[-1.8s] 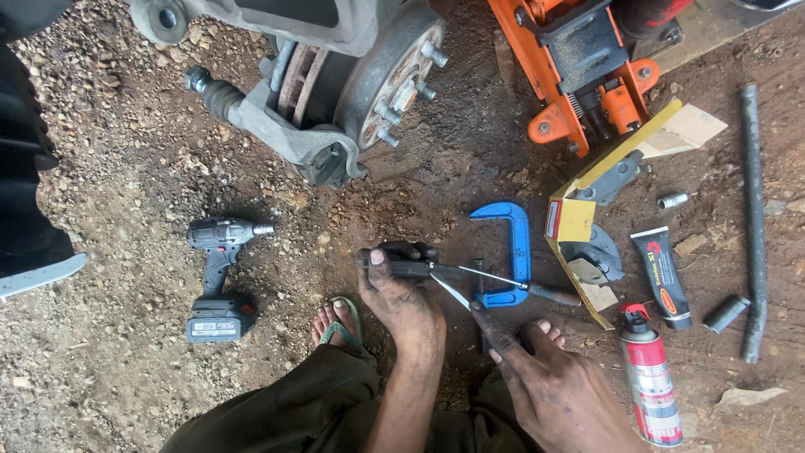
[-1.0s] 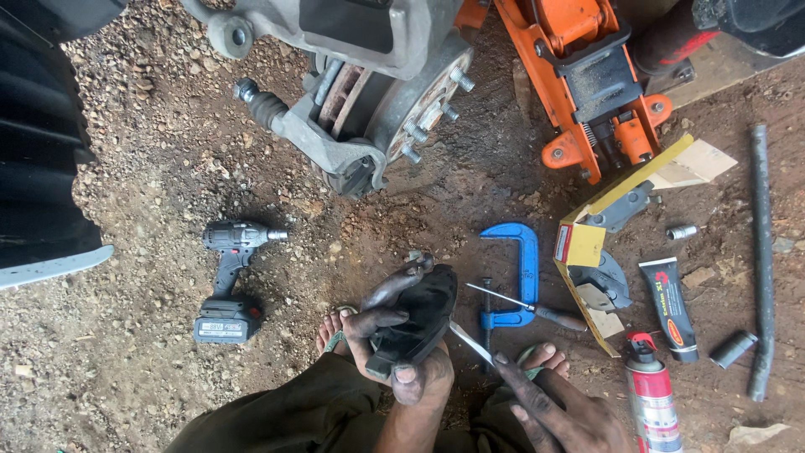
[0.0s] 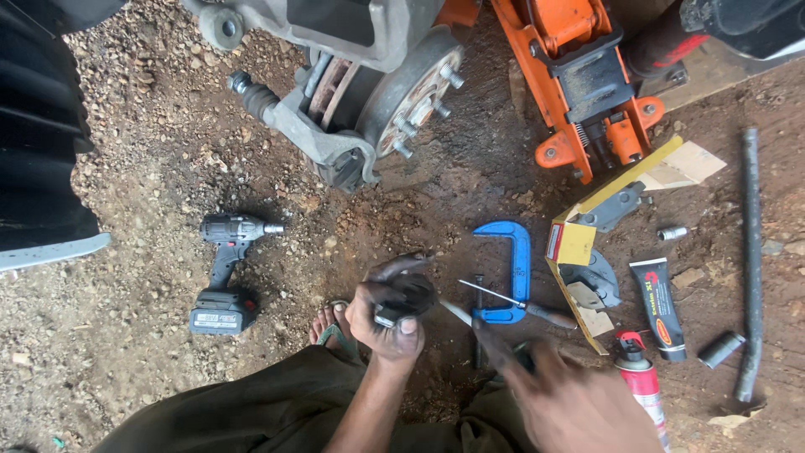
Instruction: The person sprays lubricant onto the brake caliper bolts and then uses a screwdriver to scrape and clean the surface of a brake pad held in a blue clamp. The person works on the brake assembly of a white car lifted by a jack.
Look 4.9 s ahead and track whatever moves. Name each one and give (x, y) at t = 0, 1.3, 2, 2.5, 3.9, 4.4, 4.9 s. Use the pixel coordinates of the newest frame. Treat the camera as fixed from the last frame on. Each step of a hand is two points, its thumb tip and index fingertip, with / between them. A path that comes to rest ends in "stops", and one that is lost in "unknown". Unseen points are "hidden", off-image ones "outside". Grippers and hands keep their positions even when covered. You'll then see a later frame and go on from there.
black-handled flathead screwdriver: (475, 323) (463, 303) (489, 306) (498, 302) (453, 344) (469, 352) (453, 322)
worn dark brake pad: (402, 299) (389, 276) (450, 287) (440, 280) (389, 268) stops
left hand: (417, 332)/(406, 307) (337, 259)/(376, 243) (405, 255)/(449, 263) (389, 265)/(432, 270) (358, 302)/(374, 247) (377, 304)/(392, 257) (384, 296)/(384, 251)
right hand: (535, 389)/(487, 341) (487, 349)/(472, 306) (477, 320)/(486, 316) (495, 321)/(494, 298) (484, 381)/(461, 339) (485, 384)/(465, 347) (478, 359)/(459, 314)

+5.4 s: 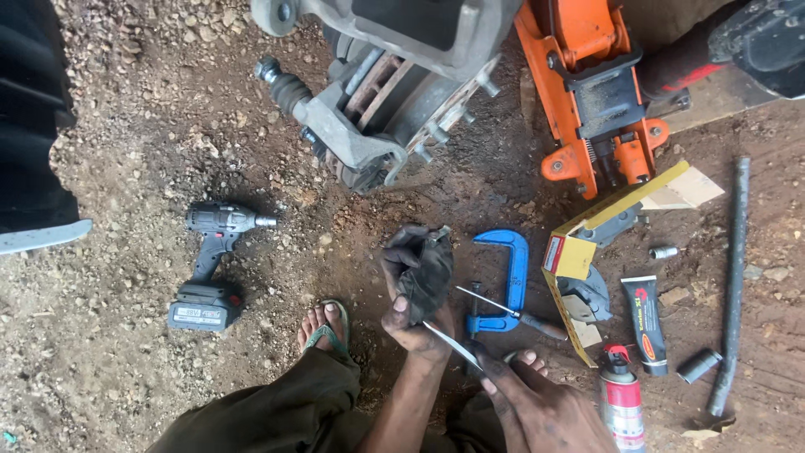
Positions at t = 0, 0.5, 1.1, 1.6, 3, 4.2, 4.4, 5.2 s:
black-handled flathead screwdriver: (474, 360) (453, 334) (463, 340) (476, 329) (460, 326) (458, 316) (464, 309) (486, 348)
worn dark brake pad: (428, 274) (409, 264) (409, 264) (412, 265) (421, 291) (414, 285) (432, 296) (434, 278)
left hand: (405, 306)/(416, 271) (398, 283)/(398, 262) (397, 289)/(389, 253) (350, 262)/(393, 249) (413, 273)/(412, 279) (421, 279)/(411, 283) (425, 283)/(409, 282) (396, 261)/(432, 260)
right hand: (493, 399)/(479, 364) (481, 382)/(460, 335) (473, 371)/(455, 331) (489, 365)/(478, 317) (472, 350)/(460, 343) (467, 346)/(452, 339) (461, 331)/(455, 327) (491, 368)/(486, 354)

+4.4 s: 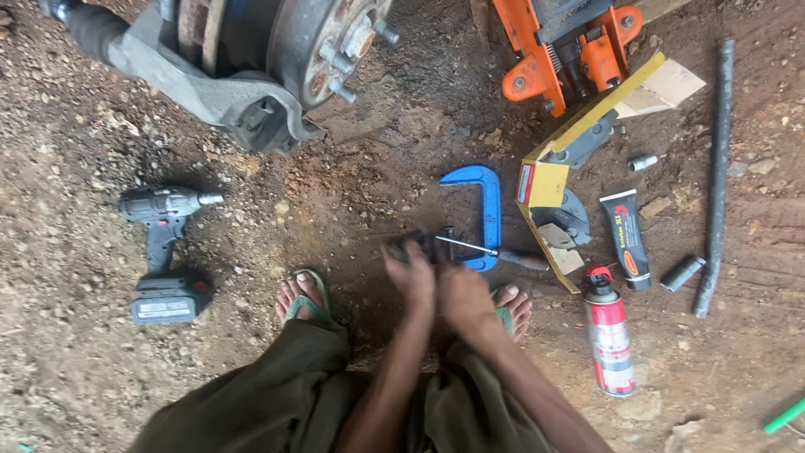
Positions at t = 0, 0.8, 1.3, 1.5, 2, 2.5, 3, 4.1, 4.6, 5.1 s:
black-handled flathead screwdriver: (440, 258) (465, 296) (509, 290) (453, 278) (482, 264) (474, 267) (475, 251) (412, 288) stops
worn dark brake pad: (410, 248) (397, 233) (390, 259) (403, 280) (432, 242) (430, 262) (338, 235) (329, 250) stops
left hand: (400, 236)/(385, 237) (349, 223)/(391, 215) (335, 239)/(381, 210) (341, 242)/(401, 235) (432, 250)/(421, 202) (396, 247)/(401, 205) (287, 228)/(341, 234) (311, 245)/(312, 240) (312, 249)/(309, 245) (318, 248)/(312, 242)
right hand: (439, 282)/(433, 278) (470, 316)/(466, 301) (493, 303)/(481, 312) (457, 290)/(451, 310) (436, 291)/(445, 256) (460, 283)/(443, 262) (466, 276)/(458, 271) (424, 317)/(416, 288) (433, 318)/(423, 289) (433, 319)/(421, 288)

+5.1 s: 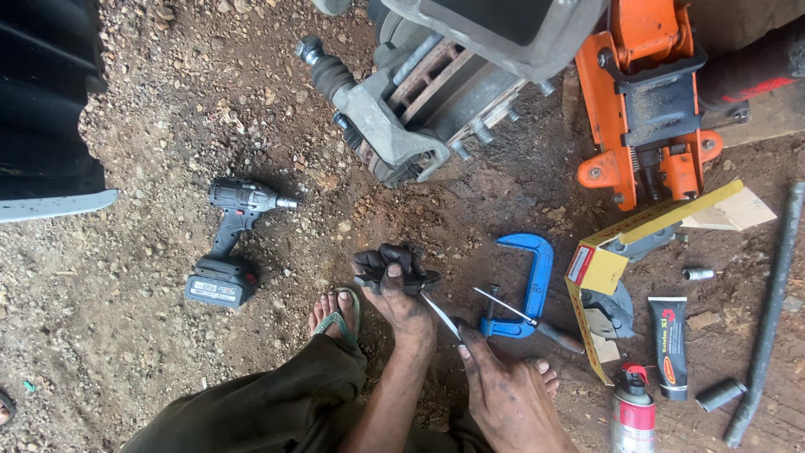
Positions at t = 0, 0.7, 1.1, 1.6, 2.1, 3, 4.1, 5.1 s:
black-handled flathead screwdriver: (458, 335) (465, 332) (461, 320) (456, 316) (453, 310) (495, 298) (517, 283) (505, 263)
worn dark brake pad: (396, 279) (408, 268) (411, 271) (410, 271) (411, 267) (392, 256) stops
worn dark brake pad: hidden hidden hidden hidden hidden hidden (422, 224) (465, 269)
left hand: (394, 274)/(384, 266) (410, 284)/(405, 257) (416, 272)/(413, 261) (413, 271)/(407, 258) (417, 270)/(411, 257) (435, 216)/(363, 187) (433, 233)/(421, 221) (434, 232)/(463, 238)
right hand: (471, 370)/(464, 336) (469, 357)/(458, 343) (461, 335)/(454, 334) (459, 335)/(448, 330) (454, 325)/(453, 329) (483, 305)/(485, 313) (510, 287)/(506, 280) (480, 280)/(482, 270)

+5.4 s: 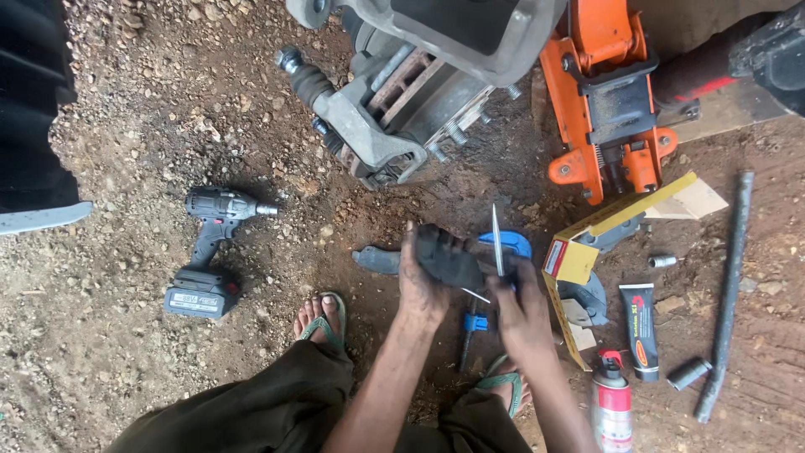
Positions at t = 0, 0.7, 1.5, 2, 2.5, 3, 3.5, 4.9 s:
black-handled flathead screwdriver: (501, 274) (463, 309) (466, 310) (499, 336) (478, 319) (454, 309) (481, 317) (505, 283)
worn dark brake pad: (449, 260) (426, 262) (413, 255) (429, 265) (438, 277) (416, 270) (446, 278) (473, 296)
left hand: (405, 228)/(434, 239) (387, 247)/(404, 255) (406, 277)/(377, 259) (388, 236)/(411, 248) (416, 244)/(442, 255) (379, 258)/(406, 253) (416, 276)/(444, 266) (467, 267)/(474, 276)
right hand: (498, 279)/(496, 274) (471, 350)/(465, 316) (474, 352)/(465, 313) (492, 359)/(489, 334) (481, 362)/(473, 325) (460, 359)/(450, 331) (474, 334)/(468, 316) (489, 295)/(484, 295)

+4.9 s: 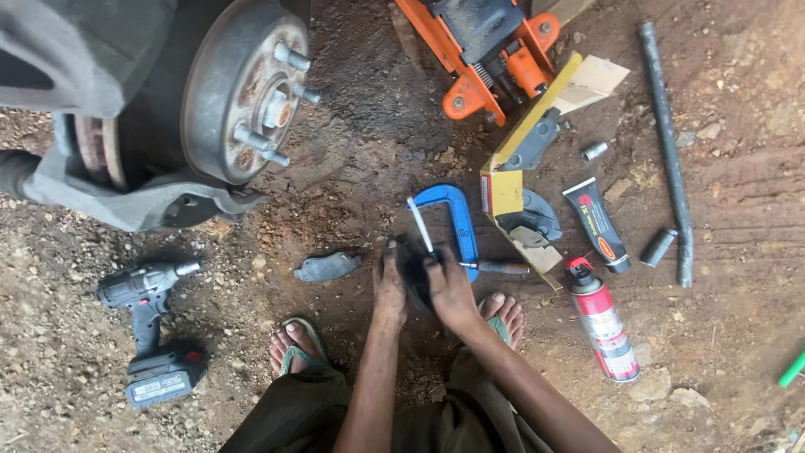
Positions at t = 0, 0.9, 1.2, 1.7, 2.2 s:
black-handled flathead screwdriver: (431, 253) (469, 287) stops
worn dark brake pad: (415, 273) (387, 264) (397, 264) (424, 252) (378, 260)
new gray brake pad: (536, 215) (536, 215) (538, 218) (514, 244) (575, 201)
left hand: (396, 248)/(411, 252) (376, 237)/(361, 237) (391, 236)/(392, 241) (419, 236)/(399, 237) (363, 231)/(356, 227)
right hand: (427, 268)/(426, 267) (530, 245)/(544, 231) (533, 214)/(540, 206) (523, 265)/(543, 243) (567, 218)/(581, 222)

